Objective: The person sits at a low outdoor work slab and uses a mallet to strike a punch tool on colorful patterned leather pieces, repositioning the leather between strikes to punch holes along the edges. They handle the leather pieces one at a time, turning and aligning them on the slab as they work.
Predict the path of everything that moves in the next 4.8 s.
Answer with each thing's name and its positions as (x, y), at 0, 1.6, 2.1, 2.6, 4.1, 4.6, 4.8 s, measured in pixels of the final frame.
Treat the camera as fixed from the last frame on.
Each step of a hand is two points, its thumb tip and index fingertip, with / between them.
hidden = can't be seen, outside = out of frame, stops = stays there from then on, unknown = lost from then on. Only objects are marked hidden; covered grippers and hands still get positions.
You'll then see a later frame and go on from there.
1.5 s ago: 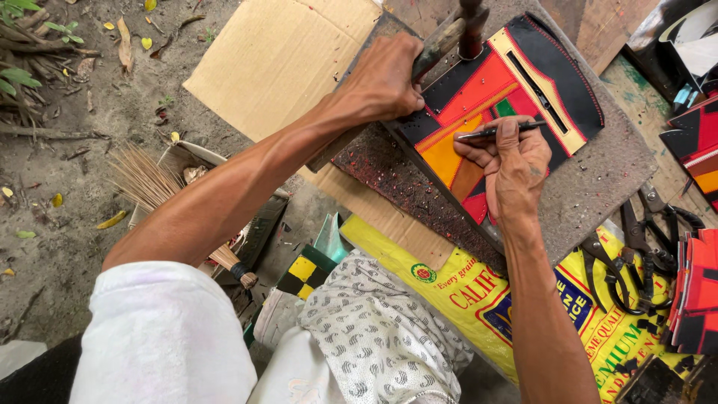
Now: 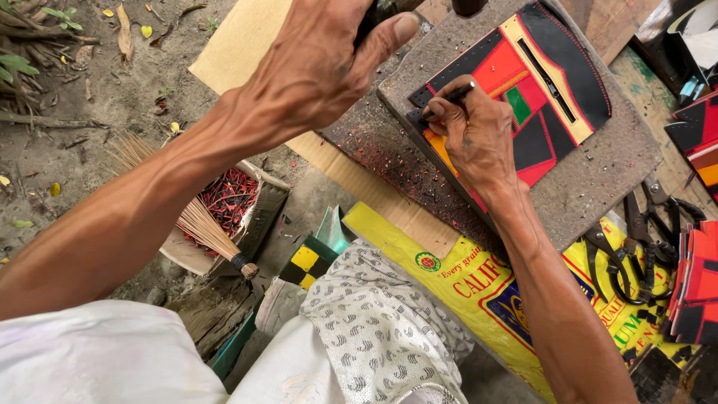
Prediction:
ball-peen hammer: (398, 7) hidden (433, 55) (424, 46) (429, 36) (376, 28) (387, 18)
metal punch tool: (453, 98) (432, 95) (446, 98) (455, 97) (583, 175) (606, 243) (598, 239)
gray-brown square work slab: (536, 146) (536, 146) (536, 146) (536, 146) (536, 146) (529, 129) (526, 115)
left hand: (404, 36)/(388, 6) outside (405, 90)/(365, 81) (396, 85)/(358, 76) (411, 86)/(404, 62) (385, 88)/(373, 61) (383, 63)/(367, 50)
right hand: (438, 96)/(440, 104) (418, 98)/(426, 105) (425, 95)/(442, 95) (440, 101)/(443, 109) (590, 163)/(583, 171) (634, 251)/(608, 239) (617, 238)/(597, 228)

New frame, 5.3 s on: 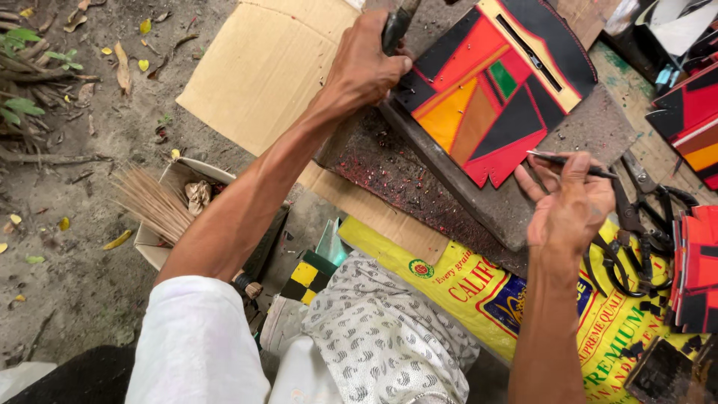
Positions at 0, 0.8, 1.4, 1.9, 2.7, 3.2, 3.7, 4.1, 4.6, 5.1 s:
ball-peen hammer: (402, 17) (402, 15) (411, 36) (386, 3) (434, 4) (424, 44) (395, 53) (376, 59) (382, 85) (382, 83)
metal punch tool: (572, 164) (561, 170) (448, 86) (439, 86) (431, 91) (426, 89) (422, 88) (420, 86) (465, 89) (448, 96)
left hand: (405, 58)/(395, 48) (399, 65)/(391, 43) (406, 90)/(387, 59) (394, 37)/(373, 23) (419, 45)/(400, 23) (411, 57)/(381, 34) outside (359, 92)/(330, 90) (367, 115)/(343, 115) (368, 112)/(342, 108)
right hand: (587, 153)/(566, 159) (574, 159)/(557, 165) (440, 78)/(440, 87) (428, 86)/(429, 94) (417, 88)/(424, 96) (414, 88)/(421, 93) (408, 93)/(419, 96) (410, 93)/(418, 90) (445, 85)/(450, 92) (434, 95)/(434, 102)

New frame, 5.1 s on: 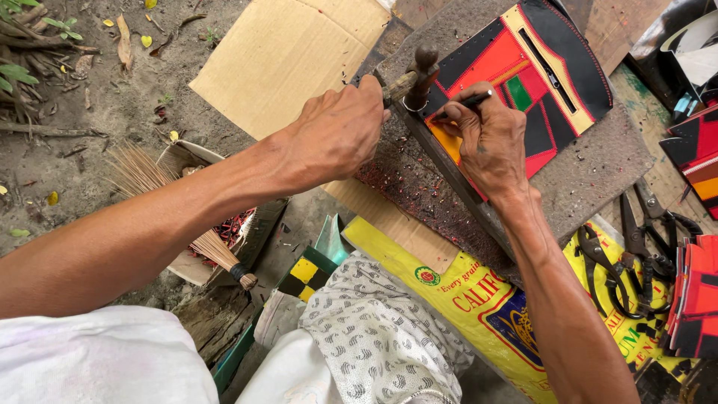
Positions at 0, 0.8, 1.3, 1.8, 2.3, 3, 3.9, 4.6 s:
ball-peen hammer: (402, 85) (421, 69) (448, 12) (409, 66) (390, 92) (398, 94) (421, 75) (483, 53)
metal punch tool: (466, 104) (455, 100) (447, 99) (442, 97) (448, 103) (471, 112) (461, 106) (458, 104)
left hand: (385, 114)/(358, 107) (401, 99)/(369, 89) (476, 81)/(439, 51) (457, 36)/(421, 20) (380, 116)/(346, 116) (383, 125)/(350, 118) (409, 101)/(376, 88) (442, 92)/(411, 80)
right hand: (453, 102)/(451, 108) (436, 103)/(447, 105) (434, 101)/(444, 103) (425, 104)/(439, 104) (432, 103)/(441, 104) (456, 107)/(454, 113) (448, 109)/(448, 114) (443, 99)/(447, 103)

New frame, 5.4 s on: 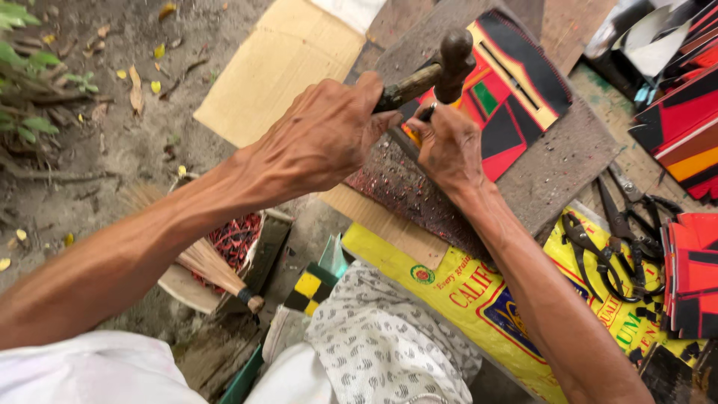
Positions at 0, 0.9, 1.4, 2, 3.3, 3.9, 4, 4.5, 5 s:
ball-peen hammer: (417, 83) (387, 116) (385, 113) (409, 92) (417, 95) (442, 80) (424, 83) (399, 121) (397, 121)
metal punch tool: (426, 113) (445, 113) (455, 122) (444, 119) (435, 124) (437, 121) (435, 122) (466, 125) (457, 129)
left hand: (401, 116)/(368, 104) (375, 141)/(349, 136) (371, 140)/(341, 135) (384, 120)/(356, 111) (391, 126)/(363, 128) (406, 112)/(378, 106) (393, 117)/(359, 115) (378, 143)/(356, 145) (378, 144)/(351, 142)
right hand: (408, 118)/(420, 114) (435, 105)/(441, 117) (442, 121)/(441, 127) (428, 124)/(435, 126) (422, 124)/(433, 123) (420, 127)/(431, 122) (420, 128)/(432, 124) (453, 122)/(453, 129) (445, 129)/(444, 136)

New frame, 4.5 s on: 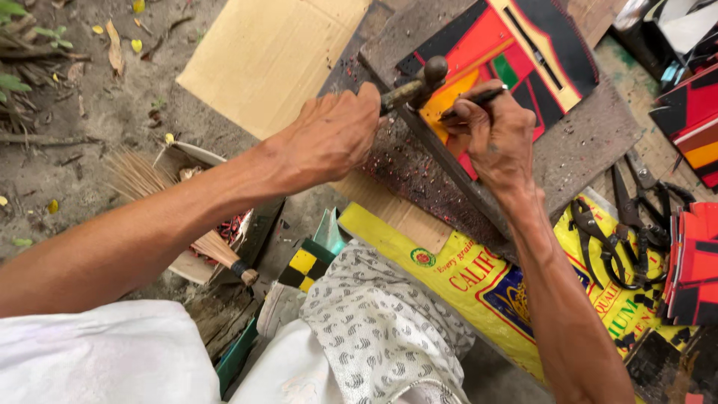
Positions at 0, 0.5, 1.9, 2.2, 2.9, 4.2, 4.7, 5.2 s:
ball-peen hammer: (404, 94) (402, 94) (462, 59) (440, 73) (406, 96) (481, 33) (481, 27) (433, 84)
metal punch tool: (476, 101) (466, 105) (453, 100) (455, 99) (475, 105) (464, 108) (458, 108) (455, 108)
left hand: (380, 118)/(356, 119) (380, 119)/(352, 115) (439, 86)/(411, 76) (514, 5)/(486, 9) (382, 127)/(355, 121) (439, 81)/(412, 66) (489, 61)/(482, 41) (491, 39)/(473, 34)
right hand: (462, 97)/(461, 104) (452, 104)/(450, 112) (439, 100)/(445, 101) (438, 101)/(444, 104) (462, 103)/(461, 108) (447, 112)/(453, 111) (443, 113)/(451, 113) (438, 113)/(449, 112)

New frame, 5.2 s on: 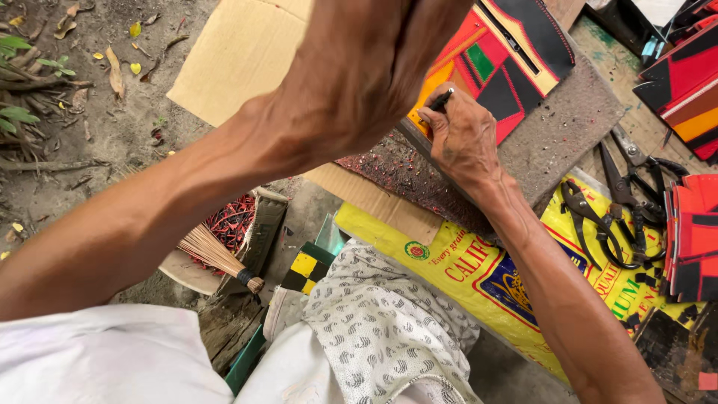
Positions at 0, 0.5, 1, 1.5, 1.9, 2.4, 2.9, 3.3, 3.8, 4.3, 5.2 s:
ball-peen hammer: (409, 76) (395, 106) (402, 108) (402, 109) (438, 57) (454, 27) (440, 73) (442, 70) (387, 7) (344, 5) (365, 8)
metal punch tool: (440, 101) (476, 91) (463, 110) (459, 112) (453, 110) (451, 108) (443, 110) (437, 109) (536, 121) (531, 96) (473, 106)
colorful patchwork leather piece: (478, 65) (478, 65) (478, 65) (478, 65) (478, 65) (478, 65) (478, 65) (478, 65) (478, 65) (438, 39) (424, 27)
gray-brown square work slab: (496, 95) (496, 95) (496, 95) (496, 95) (496, 95) (496, 95) (496, 95) (496, 95) (496, 95) (484, 85) (488, 82)
left hand: (449, 25)/(435, 23) (375, 128)/(350, 125) (364, 136)/(353, 129) (368, 137)/(353, 131) (405, 96)/(382, 86) (449, 69)/(429, 53) (418, 94)/(385, 84) (413, 96)/(389, 82) (379, 50)/(358, 41) (358, 35)/(336, 23) (371, 31)/outside
right hand: (424, 107)/(434, 105) (453, 91)/(455, 101) (445, 111)/(446, 117) (443, 114)/(446, 118) (437, 112)/(445, 116) (435, 112)/(442, 117) (427, 113)/(437, 114) (425, 116)/(434, 113) (535, 102)/(524, 112) (523, 86)/(517, 94) (459, 102)/(456, 106)

